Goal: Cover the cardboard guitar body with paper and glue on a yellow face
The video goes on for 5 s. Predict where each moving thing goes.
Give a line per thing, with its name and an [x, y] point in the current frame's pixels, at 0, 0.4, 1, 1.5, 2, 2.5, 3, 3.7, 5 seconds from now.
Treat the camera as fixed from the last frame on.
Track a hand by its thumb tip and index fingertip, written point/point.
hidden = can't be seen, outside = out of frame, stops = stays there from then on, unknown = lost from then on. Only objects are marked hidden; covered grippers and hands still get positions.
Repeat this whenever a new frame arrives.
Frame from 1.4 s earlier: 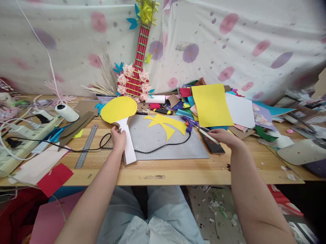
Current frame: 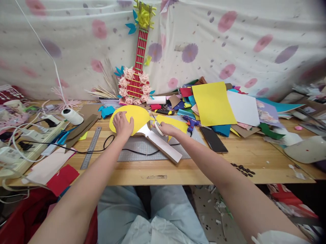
white-handled scissors: [157, 125] [153, 125] [149, 125] [149, 124] [148, 124] [148, 124] [148, 123] [150, 123] [157, 125]
left hand: [131, 119]/[127, 113] [128, 124]/[120, 118] unknown
right hand: [151, 124]/[158, 128] [148, 126]/[157, 128] [143, 128]/[153, 128] [143, 127]/[153, 127] [142, 128]/[152, 129] [143, 128]/[151, 130] [144, 127]/[152, 130] [145, 125]/[154, 127] [154, 129]/[162, 128]

